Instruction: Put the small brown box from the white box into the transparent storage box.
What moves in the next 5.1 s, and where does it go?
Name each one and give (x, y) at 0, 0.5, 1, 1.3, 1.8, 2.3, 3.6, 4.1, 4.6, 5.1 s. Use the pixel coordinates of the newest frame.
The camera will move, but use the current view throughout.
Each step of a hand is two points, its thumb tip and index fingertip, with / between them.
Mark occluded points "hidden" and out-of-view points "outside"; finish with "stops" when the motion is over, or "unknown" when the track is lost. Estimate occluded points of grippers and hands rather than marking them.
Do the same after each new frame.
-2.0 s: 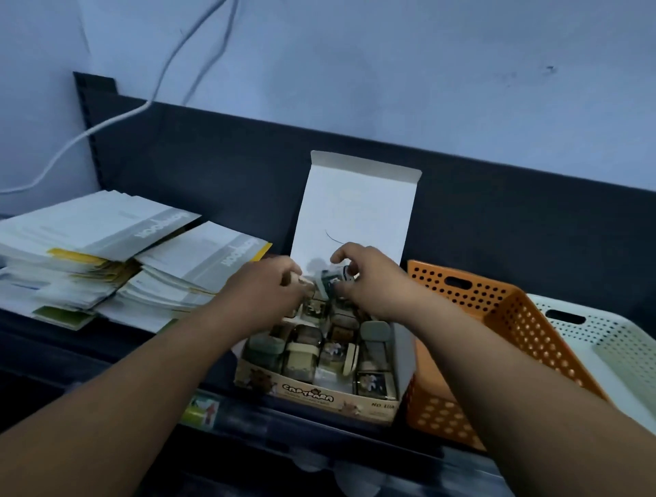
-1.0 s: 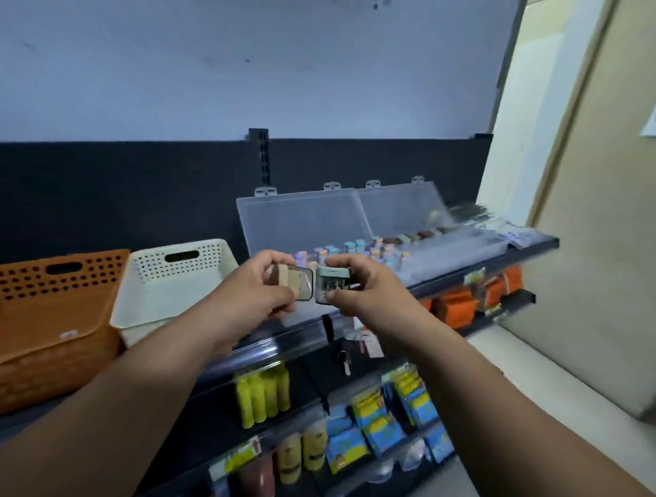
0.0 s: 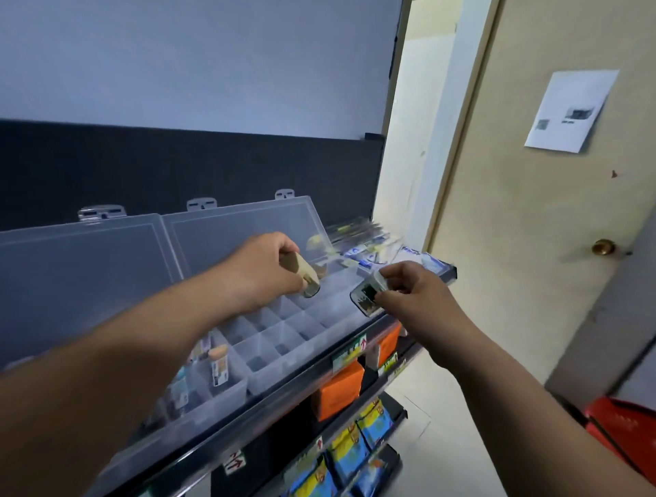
small beige box: (304, 274) (333, 240) (336, 251) (335, 260) hidden hidden hidden hidden hidden hidden
small green box: (368, 294) (358, 237) (351, 247) (350, 252) hidden hidden hidden hidden hidden hidden
left hand: (308, 281)/(304, 254) (337, 257)/(330, 236) (340, 265)/(329, 252) (337, 268)/(324, 258) (302, 254)/(271, 219) (128, 446)/outside unknown
right hand: (377, 295)/(375, 277) (358, 238)/(355, 224) (339, 259)/(339, 251) (339, 266)/(335, 256) (308, 258)/(295, 227) (180, 409)/(131, 327) unknown

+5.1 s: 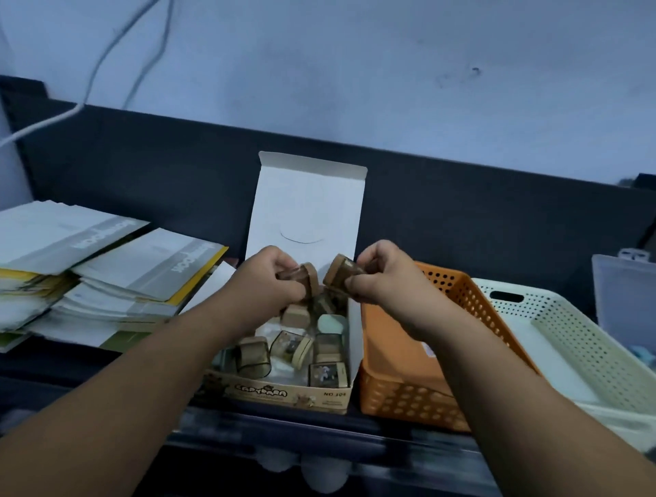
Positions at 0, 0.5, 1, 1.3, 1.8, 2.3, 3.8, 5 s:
small brown box: (300, 281) (612, 391) outside outside outside outside hidden hidden
small brown box: (342, 274) outside outside outside outside outside hidden hidden
left hand: (303, 290)/(302, 271) (632, 387)/(628, 367) outside outside outside outside outside (277, 360)/(266, 336)
right hand: (345, 284)/(354, 265) outside outside outside outside outside outside (292, 342)/(278, 314)

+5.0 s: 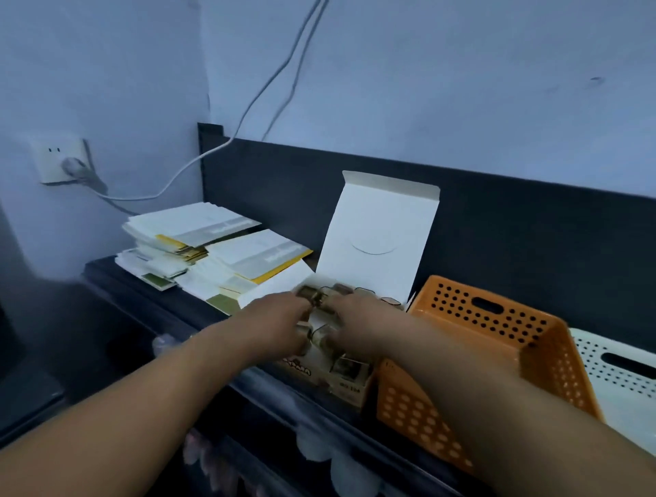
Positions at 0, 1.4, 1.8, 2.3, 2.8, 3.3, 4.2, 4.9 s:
left hand: (308, 342)/(308, 322) outside unknown
right hand: (323, 331)/(323, 306) outside unknown

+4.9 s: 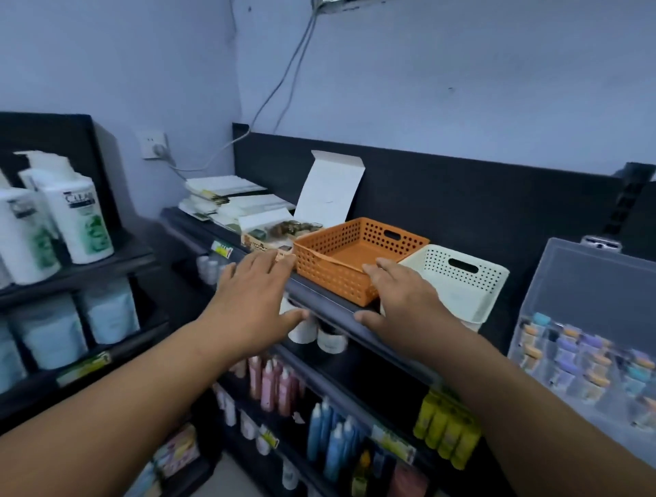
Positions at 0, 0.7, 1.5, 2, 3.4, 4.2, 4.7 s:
small green box: hidden (261, 223) (262, 232) (265, 237) (471, 334) outside outside
small beige box: hidden hidden (292, 252) (288, 251) (546, 392) hidden hidden
left hand: (313, 304)/(296, 243) (268, 230)/(257, 204) (256, 231)/(273, 226) (259, 235)/(269, 234) (458, 324)/(488, 322) outside outside
right hand: (351, 309)/(362, 255) (289, 231)/(290, 212) (286, 242)/(282, 236) (281, 247)/(280, 246) (525, 384)/(545, 358) unknown

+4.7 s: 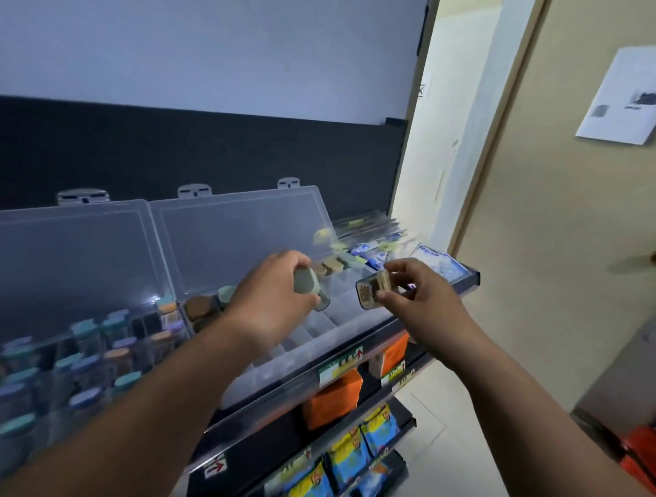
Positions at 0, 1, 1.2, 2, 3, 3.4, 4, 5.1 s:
small beige box: (373, 290) (334, 280) hidden hidden hidden hidden hidden hidden
left hand: (320, 295)/(316, 263) (322, 294)/(309, 282) (288, 294)/(262, 261) unknown
right hand: (376, 287)/(379, 262) (330, 291)/(329, 275) (304, 286)/(297, 263) unknown

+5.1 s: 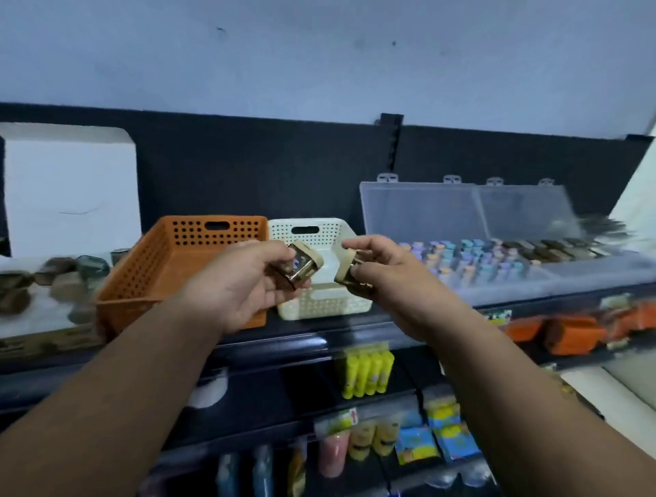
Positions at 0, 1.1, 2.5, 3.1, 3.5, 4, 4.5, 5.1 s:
small beige box: (298, 263) (648, 245) (650, 239) outside outside hidden hidden hidden
small beige box: (348, 267) outside (653, 238) outside outside hidden hidden hidden
left hand: (296, 255)/(301, 253) (639, 236)/(655, 233) (620, 248)/(621, 251) (602, 235)/(589, 226) (572, 243)/(548, 207) (509, 308)/(467, 251) (347, 331)/(282, 275) (115, 282)/(33, 237)
right hand: (350, 272)/(339, 249) outside (617, 253)/(614, 246) (612, 234)/(599, 226) (574, 244)/(557, 214) (505, 292)/(476, 243) (365, 295)/(332, 243) (177, 259)/(140, 217)

